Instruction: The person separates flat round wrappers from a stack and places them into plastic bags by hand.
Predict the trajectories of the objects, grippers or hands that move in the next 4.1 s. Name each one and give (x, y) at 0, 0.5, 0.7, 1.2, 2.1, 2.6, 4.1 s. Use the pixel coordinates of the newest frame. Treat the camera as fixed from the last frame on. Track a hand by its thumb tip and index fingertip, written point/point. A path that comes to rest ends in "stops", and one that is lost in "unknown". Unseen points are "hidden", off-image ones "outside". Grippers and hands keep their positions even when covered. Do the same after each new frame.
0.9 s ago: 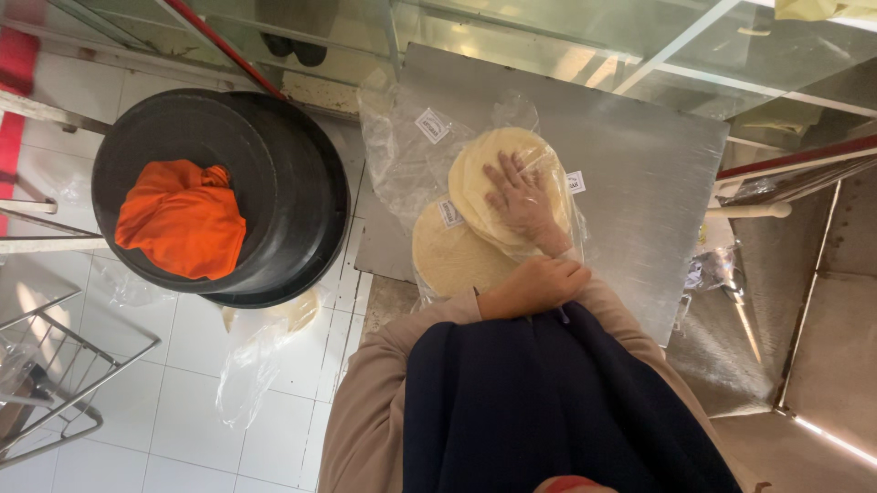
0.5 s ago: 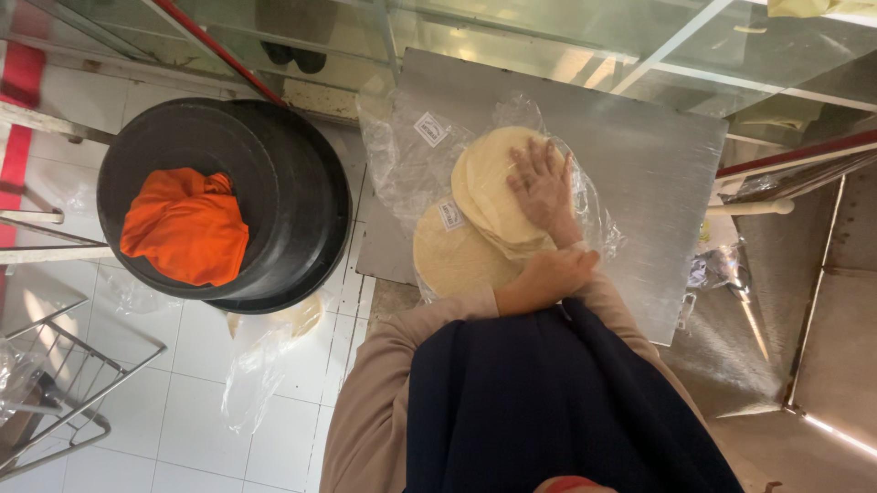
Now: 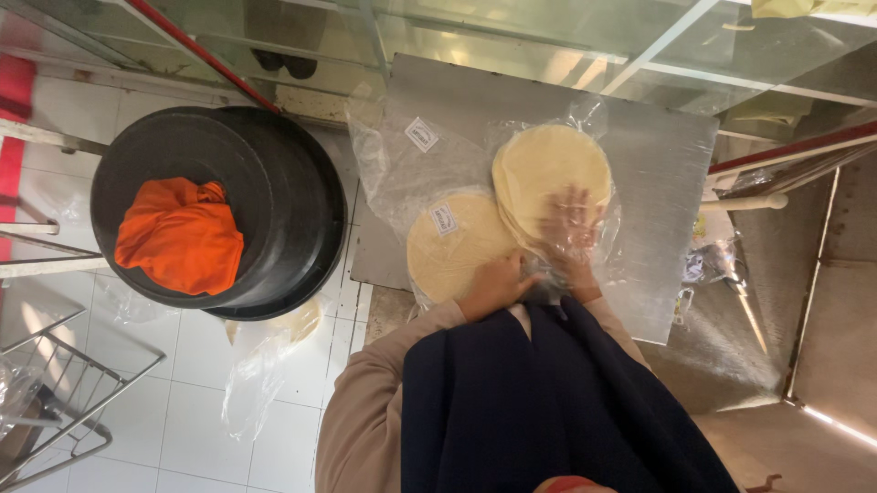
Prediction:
stack of round wrappers: (551, 185) (548, 185) (551, 186) (547, 180) (580, 167) (583, 183) (573, 182)
clear plastic bag with label: (556, 203) (550, 203) (554, 203) (549, 196) (593, 176) (590, 203) (584, 190)
left hand: (539, 274)/(517, 260) (534, 273)/(524, 269) (538, 287)/(526, 281) (536, 259)/(543, 251) (683, 231)/(676, 224) (604, 264)/(607, 246) (623, 279)/(631, 272)
right hand: (540, 222)/(553, 191) (510, 214)/(497, 184) (511, 214)/(500, 186) (554, 242)/(546, 200) (606, 195)/(605, 190) (583, 287)/(589, 277) (557, 169)/(555, 157)

